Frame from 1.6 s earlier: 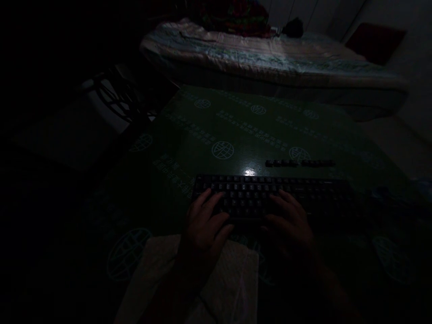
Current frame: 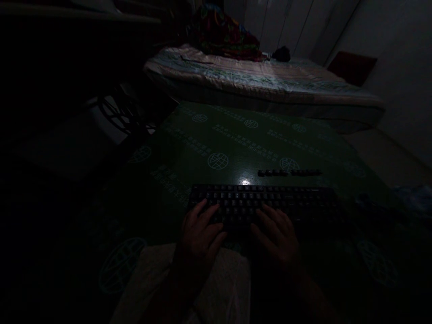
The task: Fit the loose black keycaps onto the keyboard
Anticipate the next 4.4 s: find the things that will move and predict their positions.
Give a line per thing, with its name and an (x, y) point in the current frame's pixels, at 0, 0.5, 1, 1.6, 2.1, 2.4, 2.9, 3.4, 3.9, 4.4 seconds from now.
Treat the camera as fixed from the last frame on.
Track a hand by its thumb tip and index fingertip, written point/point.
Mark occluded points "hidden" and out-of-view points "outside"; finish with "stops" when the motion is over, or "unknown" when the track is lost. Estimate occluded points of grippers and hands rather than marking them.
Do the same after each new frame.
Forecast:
right hand: (259, 237)/(253, 231) (254, 245)/(245, 233) (250, 246)/(241, 235) (249, 246)/(240, 235) (246, 241)/(243, 234) (244, 243)/(240, 233) (264, 232)/(264, 225) (259, 240)/(260, 231) (256, 236)/(259, 228) (272, 261)/(264, 247)

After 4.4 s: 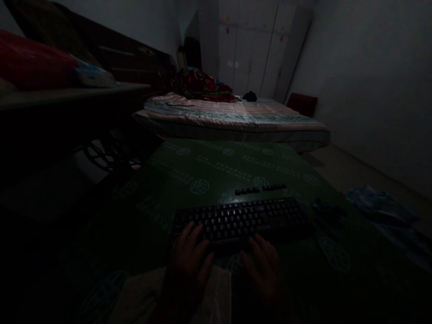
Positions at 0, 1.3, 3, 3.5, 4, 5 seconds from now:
left hand: (207, 251)/(209, 243) (204, 248)/(207, 234) (204, 249)/(216, 234) (213, 256)/(220, 240) (214, 253)/(222, 237) (218, 250)/(228, 233)
right hand: (249, 268)/(241, 256) (234, 272)/(230, 266) (235, 274)/(233, 271) (240, 286)/(234, 274) stops

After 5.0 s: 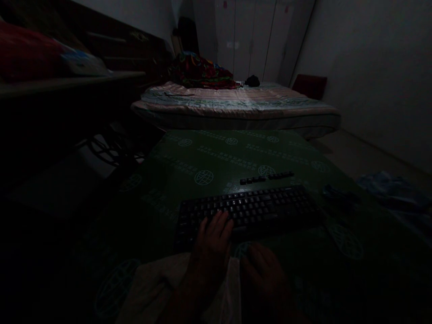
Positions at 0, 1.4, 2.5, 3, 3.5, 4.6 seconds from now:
left hand: (224, 238)/(234, 222) (234, 258)/(231, 235) (240, 251)/(239, 232) (241, 250)/(241, 231) (237, 247)/(239, 228) (230, 250)/(235, 233)

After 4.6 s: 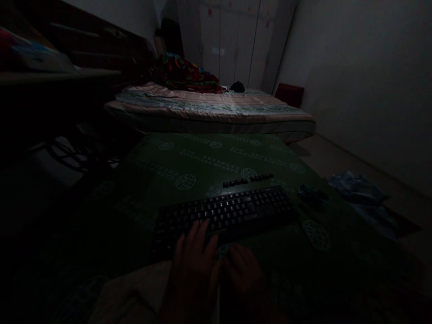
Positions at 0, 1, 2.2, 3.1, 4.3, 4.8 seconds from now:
beige cloth towel: (155, 297) (155, 297) (158, 320) (141, 298) hidden (171, 286)
left hand: (211, 257)/(216, 238) (213, 228)/(216, 220) (171, 196)/(170, 188) (199, 160)/(200, 157) (195, 185)/(197, 182) (192, 186)/(195, 183)
right hand: (227, 272)/(221, 262) (226, 270)/(222, 263) outside (173, 313)/(174, 293) unknown

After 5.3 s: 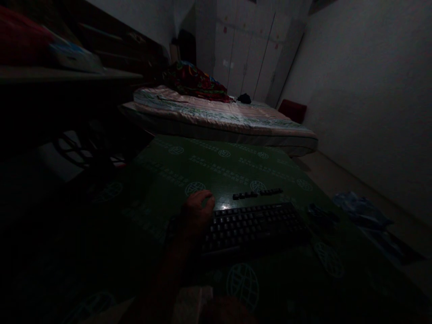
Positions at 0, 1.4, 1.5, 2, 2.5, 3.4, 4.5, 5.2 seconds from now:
black keycap: (236, 196) (234, 193) (236, 197) (252, 223) (257, 230) hidden hidden hidden
left hand: (212, 198)/(214, 195) (218, 203)/(221, 202) (222, 205)/(223, 203) (252, 234)/(258, 234) (258, 243)/(260, 228) (236, 225)/(237, 211) (243, 245)/(243, 222) (244, 246)/(243, 223)
right hand: (195, 320)/(201, 323) (237, 194)/(235, 196) (238, 199)/(237, 201) (259, 235)/(251, 228) (264, 242)/(256, 236) (249, 248)/(248, 244) (248, 248)/(247, 245) (250, 250)/(247, 246)

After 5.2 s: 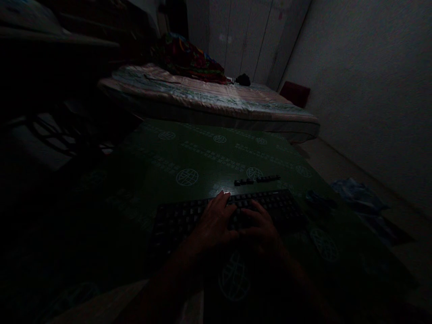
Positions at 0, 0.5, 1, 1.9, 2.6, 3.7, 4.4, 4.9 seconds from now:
left hand: (237, 234)/(236, 211) (234, 232)/(234, 211) (234, 233)/(233, 207) (229, 228)/(232, 205) (230, 226)/(232, 203) (234, 238)/(237, 234) (235, 240)/(237, 237) (236, 242)/(238, 237)
right hand: (242, 238)/(239, 234) (237, 238)/(236, 233) (238, 237)/(236, 233) (237, 236)/(235, 228) (235, 240)/(234, 227) (240, 247)/(238, 231) (246, 250)/(244, 236) (246, 251)/(245, 238)

